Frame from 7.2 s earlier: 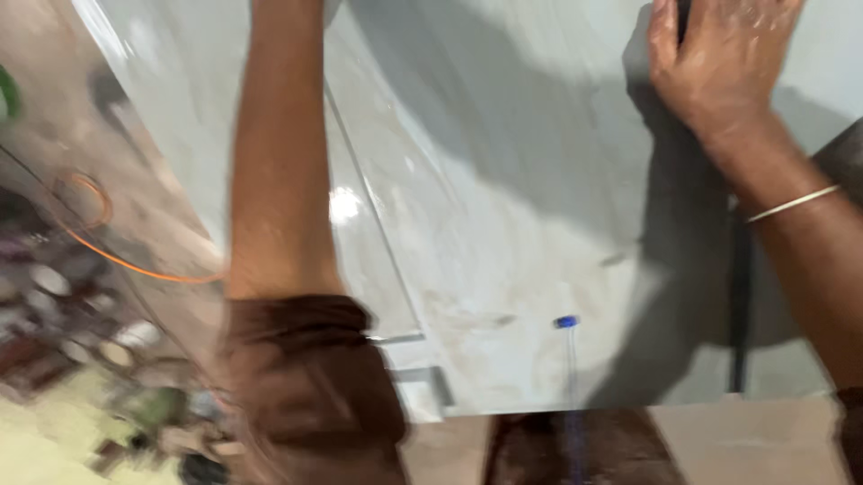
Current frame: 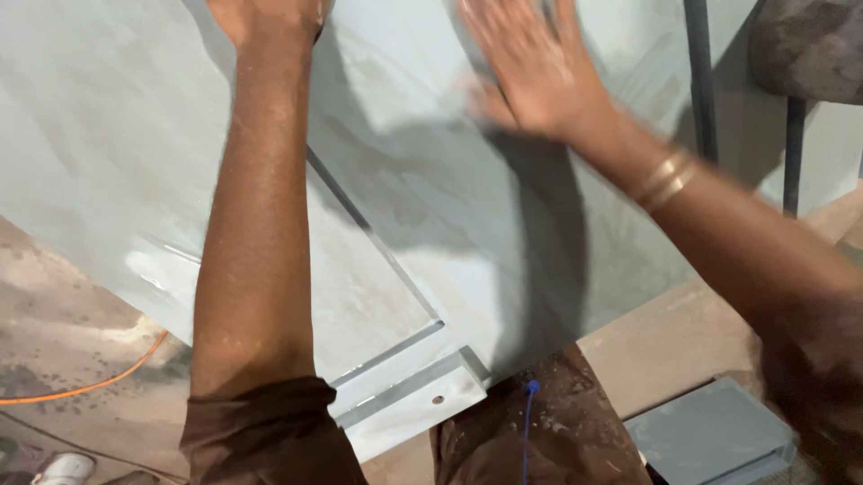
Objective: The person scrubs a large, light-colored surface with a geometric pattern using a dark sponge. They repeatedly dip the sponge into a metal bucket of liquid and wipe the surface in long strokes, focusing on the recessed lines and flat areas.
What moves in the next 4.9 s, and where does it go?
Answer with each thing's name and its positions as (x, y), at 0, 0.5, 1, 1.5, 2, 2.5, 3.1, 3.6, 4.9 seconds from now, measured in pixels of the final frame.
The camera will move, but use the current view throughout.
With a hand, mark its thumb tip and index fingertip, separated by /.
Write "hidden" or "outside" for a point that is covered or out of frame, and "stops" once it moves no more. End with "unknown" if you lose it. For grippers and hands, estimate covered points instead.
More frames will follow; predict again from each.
metal bucket: (812, 51) (812, 51) (812, 51) (812, 51) (812, 51) (812, 51) (812, 51) (812, 51) (509, 346)
dark flat sponge: hidden hidden (584, 282) (625, 282) hidden hidden hidden hidden hidden
right hand: (468, 109)/(469, 22) (484, 134)/(471, 46) (543, 308)/(539, 244) (576, 299)/(621, 248) (620, 194)/(675, 136) (602, 49)/outside (598, 93)/(651, 13) (704, 305)/(704, 270) (482, 251)/(473, 234)

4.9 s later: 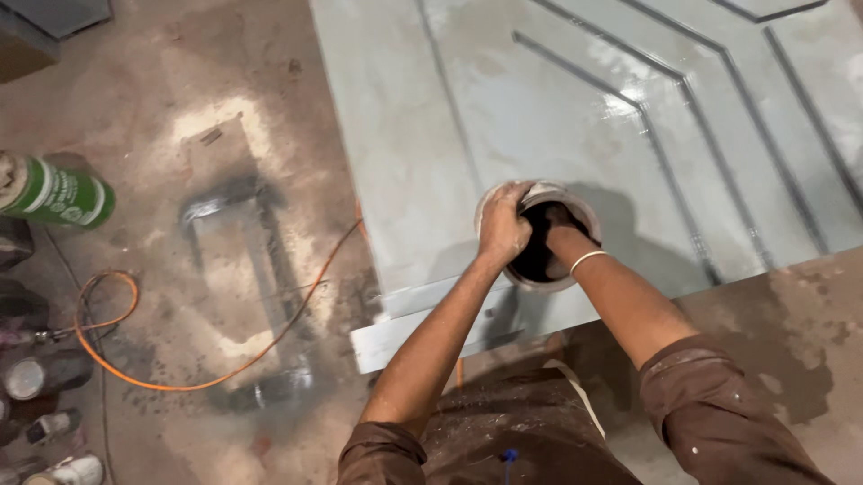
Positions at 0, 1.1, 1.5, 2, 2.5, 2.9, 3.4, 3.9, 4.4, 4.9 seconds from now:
metal bucket: (538, 234) (398, 169) (466, 136) (548, 98) (509, 36) stops
dark flat sponge: hidden hidden hidden (537, 64) (464, 16) (499, 77) (496, 34) (499, 19) (490, 20) outside
left hand: (516, 221)/(531, 184) (394, 168)/(418, 136) (463, 133)/(497, 113) (555, 86)/(565, 85) (462, 23)/outside outside outside stops
right hand: (532, 232)/(528, 233) (454, 174)/(458, 180) (529, 155)/(522, 158) (550, 3)/outside (452, 20)/(469, 0) (489, 59)/(518, 77) (483, 13)/(509, 36) outside/(516, 19) (482, 0)/(499, 19) outside

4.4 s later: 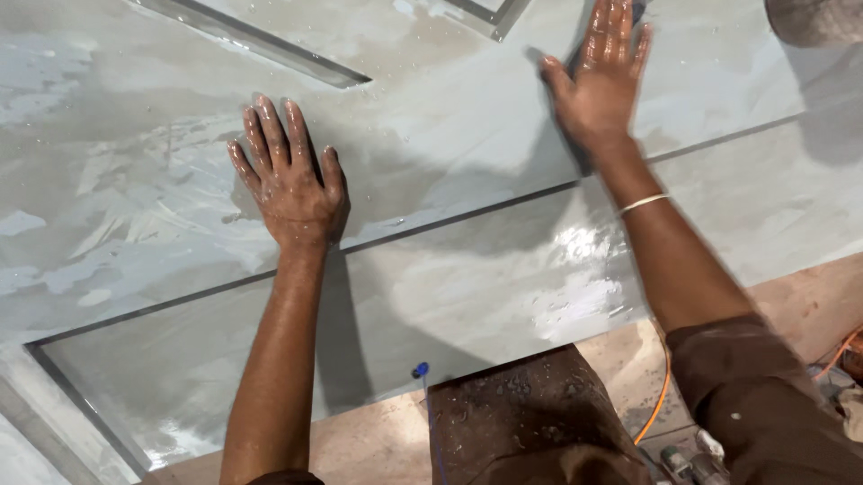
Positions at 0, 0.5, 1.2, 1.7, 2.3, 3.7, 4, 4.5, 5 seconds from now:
dark flat sponge: (596, 51) (477, 85) hidden hidden (504, 80) (365, 146) (475, 96) (482, 82) (475, 189)
left hand: (330, 153)/(291, 106) (323, 148)/(290, 101) (340, 124)/(302, 71) (347, 136)/(308, 86) (340, 124)/(296, 70) (292, 123)/(261, 82) (282, 133)/(262, 86) (281, 131)/(259, 87) (321, 133)/(266, 85)
right hand: (531, 67)/(567, 31) (430, 106)/(466, 33) (315, 53)/outside (347, 95)/(353, 6) (461, 150)/(466, 50) (348, 196)/(335, 120) (433, 148)/(429, 74) (439, 127)/(447, 60) (447, 237)/(456, 170)

